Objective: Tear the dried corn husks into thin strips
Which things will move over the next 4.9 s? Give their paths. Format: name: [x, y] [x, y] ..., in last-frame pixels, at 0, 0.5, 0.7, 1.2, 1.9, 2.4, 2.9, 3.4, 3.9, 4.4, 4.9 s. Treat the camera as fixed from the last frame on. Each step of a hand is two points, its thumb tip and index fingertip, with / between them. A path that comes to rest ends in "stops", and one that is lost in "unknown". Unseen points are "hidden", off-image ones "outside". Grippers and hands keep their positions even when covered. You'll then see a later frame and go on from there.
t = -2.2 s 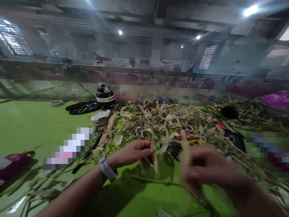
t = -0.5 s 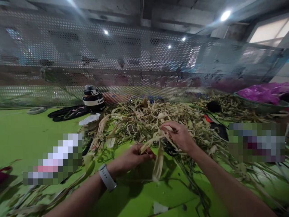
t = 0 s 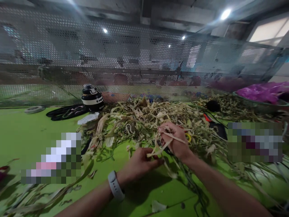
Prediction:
dried corn husk bunch: [162, 146] [149, 148] [149, 150] [160, 151] [148, 136] [149, 139] [150, 142] [150, 146] [150, 148] [145, 150] [139, 140]
left hand: [163, 160]/[161, 162] [153, 149]/[153, 156] [152, 145]/[154, 154] [164, 159]/[158, 160] [150, 143]/[146, 150] [150, 150]/[144, 157] [148, 153]/[143, 160] [146, 153]/[147, 159] [144, 154]/[145, 159] [141, 154]/[140, 157] [147, 146]/[143, 151]
right hand: [161, 128]/[160, 132] [161, 132]/[161, 134] [163, 131]/[164, 133] [162, 130]/[162, 133] [148, 150]/[151, 152] [148, 153]/[149, 153] [149, 156]/[148, 155] [150, 157]/[149, 157] [155, 156]/[152, 159] [170, 160]/[163, 165] [185, 145]/[179, 145]

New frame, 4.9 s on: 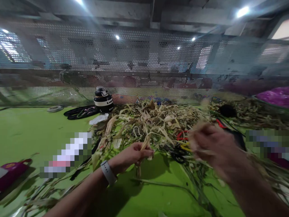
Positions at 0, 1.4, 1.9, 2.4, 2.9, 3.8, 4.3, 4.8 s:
dried corn husk bunch: [145, 145] [156, 131] [156, 145] [158, 142] [160, 145] [163, 141] stops
left hand: [154, 152]/[150, 156] [148, 142]/[151, 142] [154, 145]/[157, 139] [157, 147]/[162, 152] [154, 145]/[160, 141] [162, 154]/[165, 158] [163, 157]/[163, 165] [163, 156]/[165, 162]
right hand: [196, 155]/[189, 154] [170, 134]/[174, 137] [160, 148]/[163, 149] [155, 148]/[160, 147] [157, 149]/[158, 149] [159, 146]/[161, 144] [158, 146]/[160, 148] [160, 145]/[161, 148]

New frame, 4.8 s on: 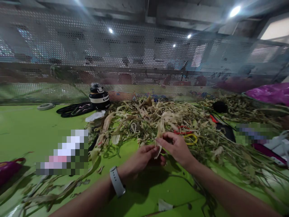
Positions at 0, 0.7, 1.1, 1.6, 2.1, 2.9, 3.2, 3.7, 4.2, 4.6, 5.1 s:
dried corn husk bunch: [160, 136] [160, 137] [160, 132] [159, 134] [165, 135] [168, 133] [166, 134] [161, 136] [152, 133] [152, 148] [144, 152]
left hand: [162, 149]/[164, 154] [164, 149]/[167, 150] [164, 153]/[166, 152] [162, 149]/[163, 152] [162, 149]/[163, 150] [158, 142]/[161, 145] [161, 147]/[162, 145] [157, 143]/[156, 151] [146, 138]/[140, 145] [157, 152]/[154, 160] [132, 153]/[125, 163]
right hand: [159, 139]/[160, 142] [158, 142]/[156, 140] [158, 142]/[156, 141] [169, 127]/[172, 124] [162, 133]/[163, 137] [161, 136]/[160, 139] [159, 137]/[160, 140] [169, 126]/[172, 132] [186, 117]/[187, 111] [159, 149]/[153, 144] [163, 151]/[160, 156]

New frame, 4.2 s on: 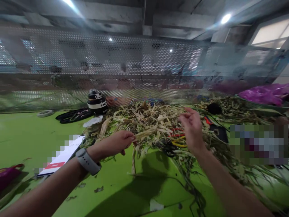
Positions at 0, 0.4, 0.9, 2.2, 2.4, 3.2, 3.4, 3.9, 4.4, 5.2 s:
dried corn husk bunch: [144, 135] [144, 149] [135, 153] [153, 127] [151, 130] [145, 126] [156, 132] [159, 133] [126, 120] [118, 117]
left hand: [139, 141]/[133, 147] [148, 153]/[145, 161] [124, 154]/[117, 165] [153, 137]/[156, 141] [156, 138]/[159, 140] [150, 133]/[151, 138] [156, 139]/[155, 148] [154, 146]/[154, 157] [127, 130]/[129, 134] [121, 129]/[121, 129]
right hand: [176, 119]/[177, 114] [152, 150]/[146, 146] [154, 152]/[152, 158] [155, 134]/[156, 140] [154, 136]/[155, 144] [151, 139]/[150, 144] [154, 137]/[150, 141] [151, 141]/[150, 148] [148, 118]/[148, 120] [149, 93]/[152, 95]

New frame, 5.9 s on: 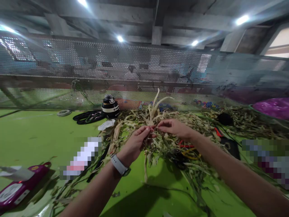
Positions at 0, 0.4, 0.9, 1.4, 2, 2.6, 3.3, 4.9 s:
dried corn husk bunch: [151, 121] [155, 125] [147, 126] [163, 132] [155, 121] [157, 134] [166, 129] [176, 164]
left hand: [152, 129]/[152, 130] [155, 133]/[155, 133] [147, 131]/[145, 133] [162, 134]/[161, 137] [151, 126]/[151, 127] [156, 133]/[156, 137] [161, 137]/[161, 144] unknown
right hand: [157, 128]/[156, 129] [158, 131]/[157, 127] [175, 131]/[175, 127] [165, 135]/[165, 133] [164, 138]/[162, 133] [162, 139]/[163, 141] unknown

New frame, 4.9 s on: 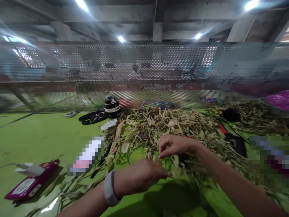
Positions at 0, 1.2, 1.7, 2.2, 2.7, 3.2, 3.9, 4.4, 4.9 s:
dried corn husk bunch: [174, 162] [156, 138] [156, 144] [162, 146] [160, 154] [156, 153] [160, 161] [159, 162] [158, 164]
right hand: [160, 158]/[163, 158] [154, 151]/[155, 155] [160, 147]/[164, 152] [165, 142]/[167, 147] [157, 153]/[157, 152] [159, 152]/[158, 151] [160, 146]/[160, 142] [163, 166]/[156, 166] [166, 168]/[158, 168]

